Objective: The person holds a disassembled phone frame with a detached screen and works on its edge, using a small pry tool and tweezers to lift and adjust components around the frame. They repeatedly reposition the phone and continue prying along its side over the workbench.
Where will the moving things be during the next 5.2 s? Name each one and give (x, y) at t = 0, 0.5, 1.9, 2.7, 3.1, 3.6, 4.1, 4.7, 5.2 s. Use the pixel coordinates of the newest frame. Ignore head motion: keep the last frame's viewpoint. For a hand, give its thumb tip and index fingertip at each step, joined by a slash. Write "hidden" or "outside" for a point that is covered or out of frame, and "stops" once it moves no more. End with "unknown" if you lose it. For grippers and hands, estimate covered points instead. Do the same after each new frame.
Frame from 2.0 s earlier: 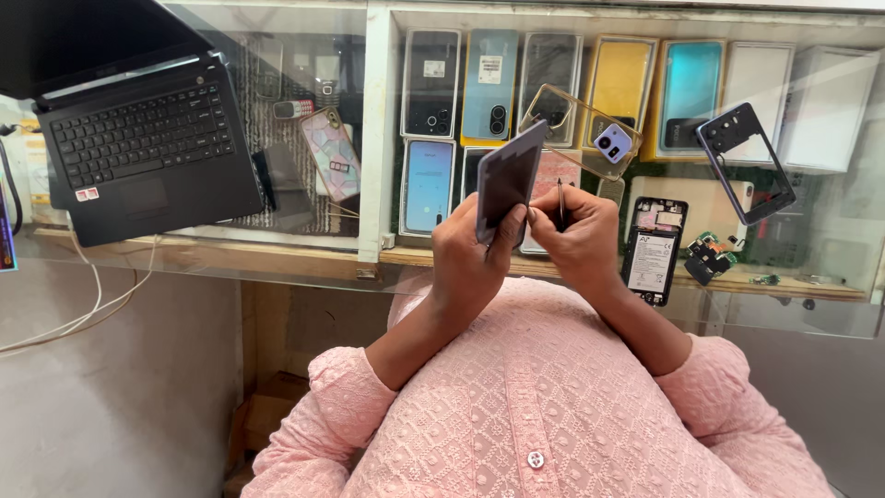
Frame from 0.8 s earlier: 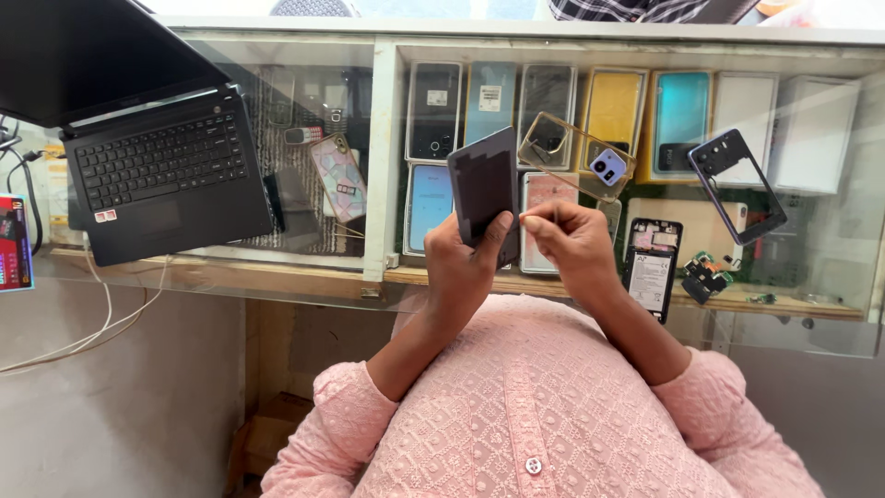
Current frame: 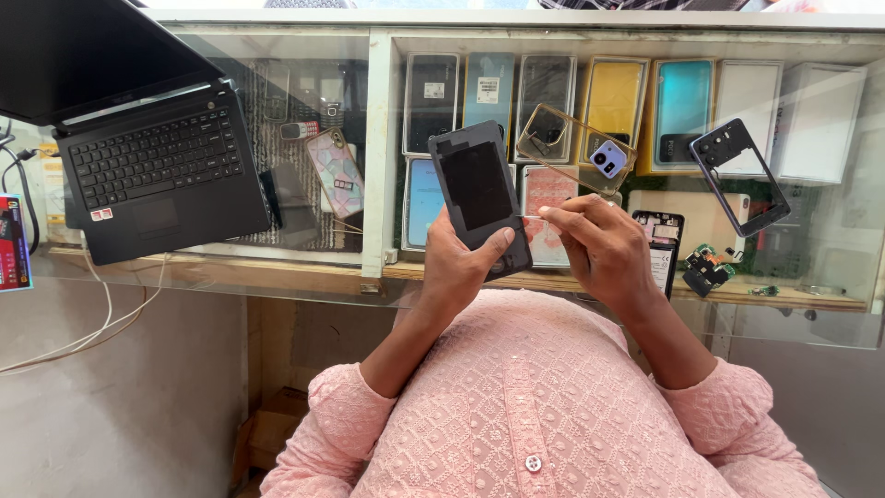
dark gray phone back panel: (480, 199) (483, 200) (496, 197) (497, 205) (491, 212) (488, 206) (507, 204) (509, 215) (514, 205)
metal tweezers: (553, 221) (545, 228) (557, 227) (554, 241) (572, 233) (557, 239) (562, 238) (561, 249) (559, 236)
left hand: (508, 232)/(498, 212) (507, 229)/(500, 212) (522, 241)/(515, 215) (525, 249)/(515, 225) (519, 258)/(512, 230) (513, 251)/(495, 232) (520, 248)/(502, 235) (519, 258)/(500, 243) (520, 247)/(500, 235)
right hand: (556, 224)/(545, 210) (550, 237)/(539, 223) (565, 229)/(557, 219) (551, 240)/(552, 235) (567, 232)/(566, 222) (527, 246)/(525, 242) (524, 240)/(522, 232) (528, 247)/(526, 245) (527, 236)/(525, 234)

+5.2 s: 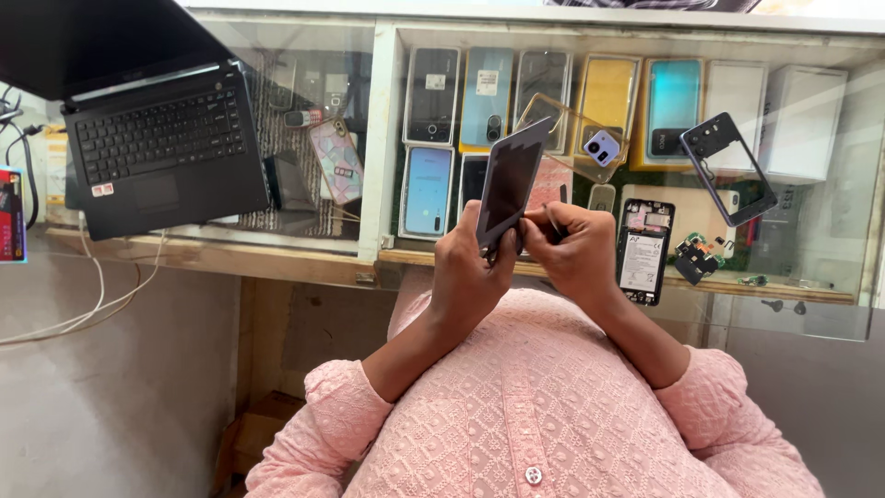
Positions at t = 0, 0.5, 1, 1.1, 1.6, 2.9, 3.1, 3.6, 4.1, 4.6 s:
dark gray phone back panel: (510, 188) (495, 172) (491, 169) (496, 173) (500, 172) (479, 173) (482, 172) (477, 179) (497, 185) (492, 188)
metal tweezers: (553, 223) (558, 219) (536, 213) (535, 211) (536, 209) (548, 205) (552, 208) (537, 219) (540, 227) (541, 231)
left hand: (515, 229)/(496, 218) (512, 220)/(499, 201) (500, 218)/(482, 203) (501, 217)/(486, 203) (505, 217)/(488, 201) (506, 221)/(504, 205) (506, 219)/(510, 197) (510, 223)/(508, 210) (520, 231)/(513, 222) (520, 233)/(512, 221)
right hand: (522, 222)/(520, 221) (527, 218)/(525, 220) (513, 213)/(514, 216) (510, 214)/(511, 215) (515, 209)/(518, 216) (547, 207)/(544, 200) (550, 208)/(547, 201) (538, 224)/(524, 211) (539, 233)/(535, 228) (538, 240)/(540, 228)

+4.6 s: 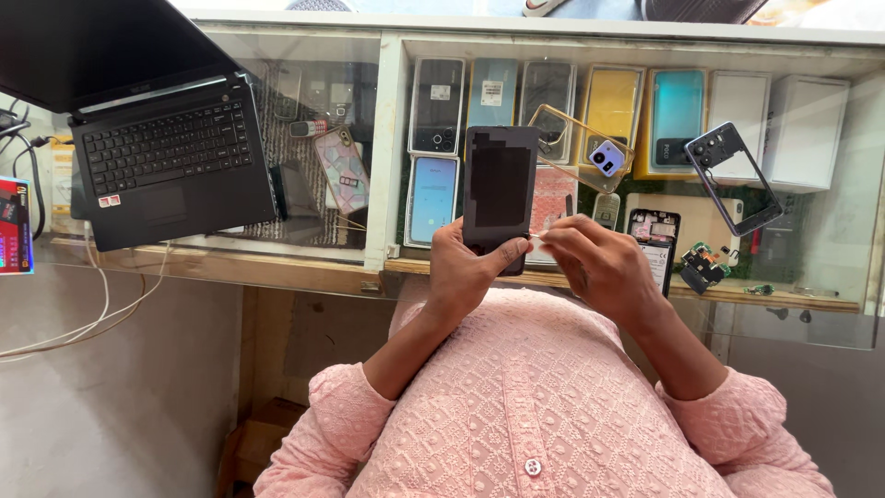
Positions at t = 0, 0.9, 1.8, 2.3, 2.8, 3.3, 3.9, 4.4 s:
dark gray phone back panel: (499, 199) (500, 204) (499, 221) (463, 212) stops
metal tweezers: (548, 241) (548, 237) (557, 250) (565, 262) (527, 278) (495, 260) (539, 236) (572, 230)
yellow-handled pry blade: hidden (570, 224) (570, 224) (570, 224) (570, 224) (569, 230) (623, 205) (686, 234)
left hand: (527, 244)/(518, 230) (525, 242)/(522, 227) (525, 261)/(522, 245) (487, 239)/(450, 204) (501, 245)/(504, 239) (487, 257)/(508, 274) (531, 235)/(555, 245) (560, 238)/(581, 243)
right hand: (544, 250)/(547, 238) (558, 241)/(537, 230) (550, 254)/(548, 245) (557, 254)/(557, 248) (542, 246)/(541, 249) (562, 223)/(584, 213) (619, 187)/(616, 186) (640, 233)/(640, 226)

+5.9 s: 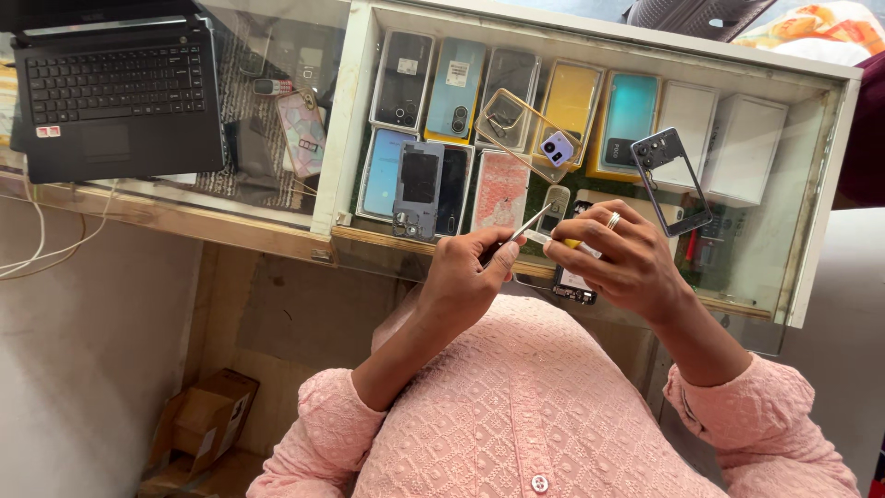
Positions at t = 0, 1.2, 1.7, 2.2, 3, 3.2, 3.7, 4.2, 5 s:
metal tweezers: (516, 237) (516, 240) (520, 237) (530, 236) (537, 238) (537, 240) (537, 240) (501, 228) (512, 219)
yellow-handled pry blade: (564, 243) (588, 231) (588, 228) (597, 230) (603, 232) (596, 228) (595, 227) (580, 225) (547, 221)
left hand: (516, 245)/(525, 236) (515, 248)/(517, 239) (521, 244)/(522, 238) (529, 247)/(530, 242) (535, 249)/(534, 245) (536, 251)/(535, 246) (531, 252)/(523, 258) (489, 245)/(498, 244) (502, 231)/(507, 226)
right hand: (555, 255)/(546, 245) (586, 230)/(574, 225) (581, 240)/(568, 223) (585, 239)/(571, 224) (583, 241)/(573, 226) (575, 232)/(569, 219) (596, 225)/(587, 217) (589, 202)/(589, 199) (555, 204)/(545, 199)

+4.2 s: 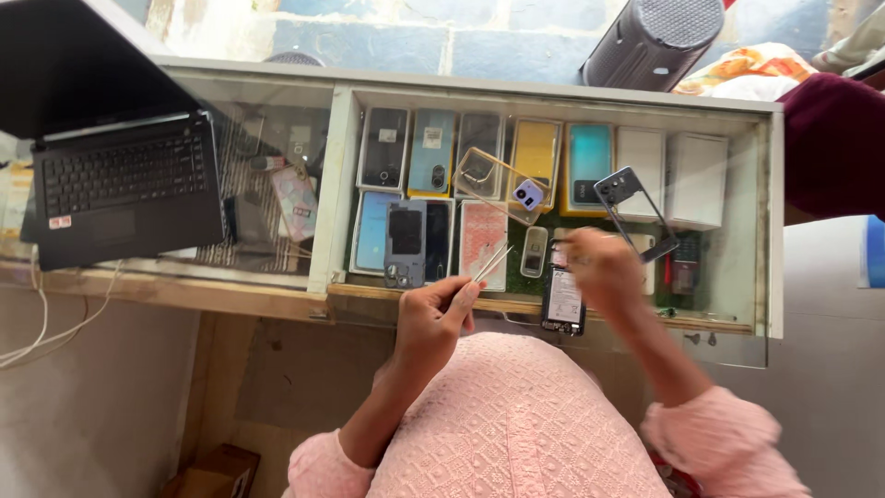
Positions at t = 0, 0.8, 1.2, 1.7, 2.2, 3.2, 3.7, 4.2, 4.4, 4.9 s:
metal tweezers: (484, 270) (493, 261) (503, 260) (495, 255) (501, 261) (499, 279) (487, 283) (484, 267) (487, 273) (500, 279)
yellow-handled pry blade: (548, 258) (520, 253) stops
left hand: (474, 287)/(484, 285) (485, 272)/(489, 268) (499, 271)/(497, 270) (486, 267)/(497, 281) (498, 269)/(499, 269) (494, 283)/(496, 288) (478, 293)/(482, 298) (476, 279)/(487, 288) (480, 282)/(486, 282) (495, 287)/(499, 294)
right hand: (564, 239)/(564, 236) (531, 244)/(521, 240) (548, 224)/(544, 225) (531, 229)/(529, 212) (536, 239)/(529, 243) (534, 252)/(531, 250) (638, 202)/(628, 207) (539, 242)/(525, 233) (520, 254)/(516, 249) (538, 251)/(539, 259)

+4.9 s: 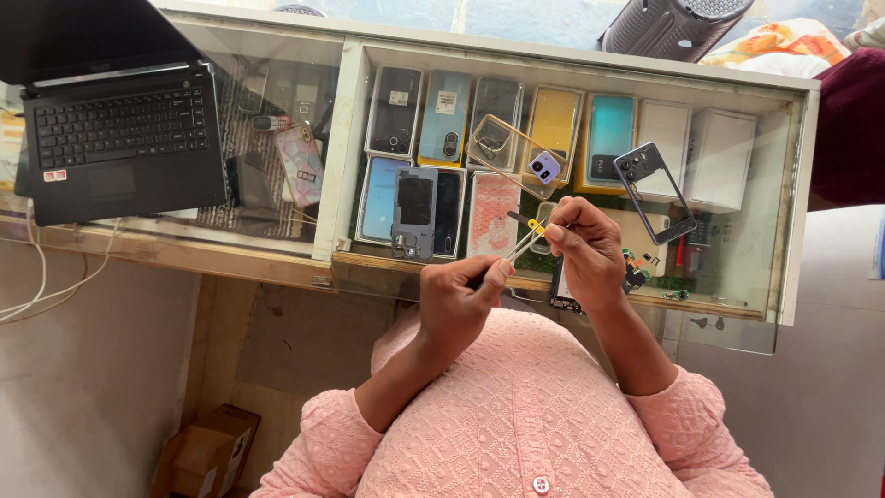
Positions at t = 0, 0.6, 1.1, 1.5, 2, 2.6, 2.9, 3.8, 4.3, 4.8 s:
dark gray phone back panel: (413, 213) (413, 213) (413, 213) (414, 206) (403, 205) (429, 208) (440, 208) (439, 208) (439, 211) (449, 210)
metal tweezers: (512, 255) (499, 245) (535, 242) (546, 245) (542, 221) (521, 245) (526, 244) (529, 244) (516, 244) (517, 242)
left hand: (506, 262)/(510, 270) (485, 245)/(494, 274) (499, 251)/(502, 252) (439, 230)/(386, 198) (439, 215)/(435, 203) (476, 242)/(486, 228) stops
right hand: (552, 227)/(553, 235) (551, 227)/(553, 204) (565, 205)/(550, 210) (541, 216)/(533, 219) (544, 213)/(530, 206) (527, 248)/(521, 242) (534, 245)/(520, 239) (541, 241)/(518, 239) (540, 246)/(511, 245) (547, 247)/(513, 234)

